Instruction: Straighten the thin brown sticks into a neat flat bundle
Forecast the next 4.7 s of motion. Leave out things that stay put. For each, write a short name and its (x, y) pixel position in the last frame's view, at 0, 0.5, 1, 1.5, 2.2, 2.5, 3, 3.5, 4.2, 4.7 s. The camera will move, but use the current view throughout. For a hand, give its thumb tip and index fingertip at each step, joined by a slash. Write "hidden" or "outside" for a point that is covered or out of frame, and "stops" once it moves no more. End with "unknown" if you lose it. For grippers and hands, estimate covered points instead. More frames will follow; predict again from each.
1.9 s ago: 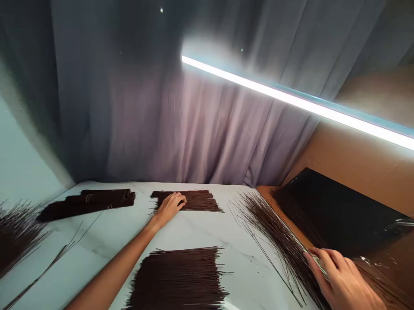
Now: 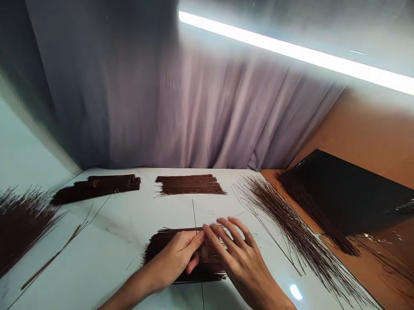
few thin brown sticks: (197, 237) (191, 225) (197, 225) (196, 224) (196, 227) (199, 249) (196, 243) (197, 237) (198, 245) (198, 244)
left hand: (205, 229)/(202, 256) (192, 221)/(186, 247) (199, 224)/(194, 245) (199, 222)/(195, 246) (197, 225)/(188, 252) (205, 249)/(188, 285) (200, 240)/(189, 269) (202, 239)/(202, 257) (204, 242)/(203, 263) (199, 240)/(201, 255)
right hand: (221, 246)/(204, 231) (251, 233)/(247, 228) (217, 254)/(210, 249) (217, 255)/(210, 251) (215, 256)/(210, 256) (215, 247)/(215, 258) (218, 265)/(216, 279) (220, 269)/(219, 280) (225, 263)/(224, 273) (225, 259)/(223, 269)

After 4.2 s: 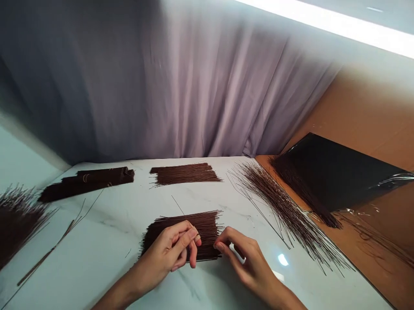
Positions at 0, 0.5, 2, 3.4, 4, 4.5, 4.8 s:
few thin brown sticks: (195, 231) (195, 230) (192, 240) (208, 221) hidden hidden hidden
left hand: (200, 228)/(200, 247) (196, 227)/(198, 240) (199, 238)/(192, 253) (210, 213)/(212, 220) (184, 215)/(185, 220) (190, 230)/(197, 216) (193, 234)/(198, 227)
right hand: (221, 245)/(220, 254) (221, 242)/(219, 250) (200, 218)/(197, 216) unknown

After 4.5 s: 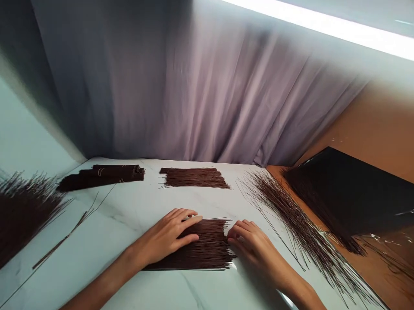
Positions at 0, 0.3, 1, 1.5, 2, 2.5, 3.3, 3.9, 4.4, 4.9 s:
left hand: (197, 235)/(205, 221) (200, 239)/(206, 233) (198, 237)/(207, 244) (197, 243)/(208, 250) (201, 238)/(211, 245) (193, 248)/(210, 229) (193, 244)/(204, 228) (191, 249)/(209, 236) (184, 222)/(206, 239) (198, 252)/(213, 230)
right hand: (231, 236)/(232, 244) (236, 232)/(230, 232) (228, 229)/(225, 231) (201, 237)/(193, 231) (202, 236)/(199, 235) (221, 236)/(213, 227) (226, 244)/(219, 237) (225, 254)/(219, 254) (227, 235)/(226, 240) (223, 235)/(221, 243)

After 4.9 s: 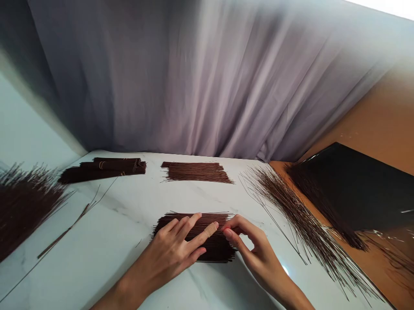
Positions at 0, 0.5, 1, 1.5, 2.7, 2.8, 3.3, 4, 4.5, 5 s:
pair of thin brown sticks: hidden hidden (193, 227) (190, 221) (191, 218) (191, 219) (190, 219) (185, 211) (189, 214) (189, 215)
left hand: (202, 245)/(217, 224) (196, 238)/(206, 234) (199, 222)/(199, 236) (195, 218)/(197, 234) (192, 216)/(190, 233) (193, 216)/(193, 230) (192, 217)/(191, 231) (188, 210)/(192, 220) (192, 212)/(194, 224) (194, 213)/(192, 227)
right hand: (228, 229)/(226, 237) (219, 226)/(218, 234) (226, 204)/(225, 205) (206, 175)/(208, 169) (195, 176)/(195, 170) (195, 177)/(194, 170) (195, 176)/(195, 170) (207, 219)/(204, 219) (204, 228)/(200, 230) (204, 229)/(199, 230)

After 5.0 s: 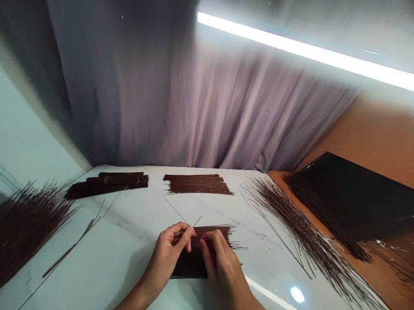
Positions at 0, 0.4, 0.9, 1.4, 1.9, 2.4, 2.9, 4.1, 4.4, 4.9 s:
pair of thin brown sticks: (191, 228) (192, 229) (192, 228) (191, 230) (193, 230) (192, 234) (194, 237) (197, 244) (193, 242) (193, 243)
left hand: (196, 226)/(195, 240) (197, 227)/(195, 241) (197, 228)/(195, 243) (197, 228)/(195, 243) (195, 228)/(194, 246) (195, 232)/(193, 252) (199, 237)/(191, 259) (201, 239)/(201, 257) (202, 238)/(196, 248) (203, 242)/(196, 249)
right hand: (206, 242)/(202, 244) (207, 243)/(203, 245) (207, 243)/(202, 245) (207, 243)/(202, 246) (207, 243)/(202, 245) (207, 246)/(204, 252) (210, 248)/(209, 260) (209, 249)/(208, 257) (218, 244)/(216, 252) (235, 227)/(233, 234)

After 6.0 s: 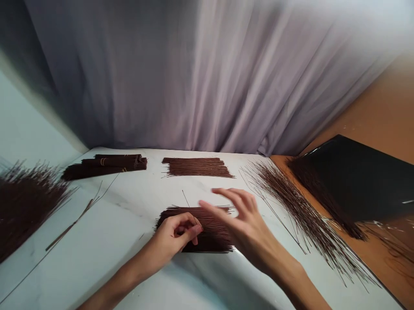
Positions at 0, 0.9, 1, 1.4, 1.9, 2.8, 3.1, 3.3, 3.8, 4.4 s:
pair of thin brown sticks: (196, 226) (197, 223) (196, 222) (198, 225) (199, 224) (200, 225) (204, 235) (206, 236) (204, 227) (202, 225)
left hand: (204, 225)/(200, 234) (201, 221)/(201, 230) (200, 220)/(202, 231) (199, 219)/(201, 238) (202, 221)/(199, 229) (205, 221)/(201, 229) (206, 231)/(204, 243) (208, 234)/(205, 246) (206, 224)/(205, 236) (208, 222)/(206, 234)
right hand: (228, 212)/(207, 200) (224, 210)/(212, 210) (225, 209)/(216, 199) (238, 211)/(234, 198) (239, 214)/(232, 214) (223, 231)/(217, 234) (217, 228)/(217, 236) (213, 220)/(216, 229) (219, 215)/(215, 223) (212, 229)/(203, 223)

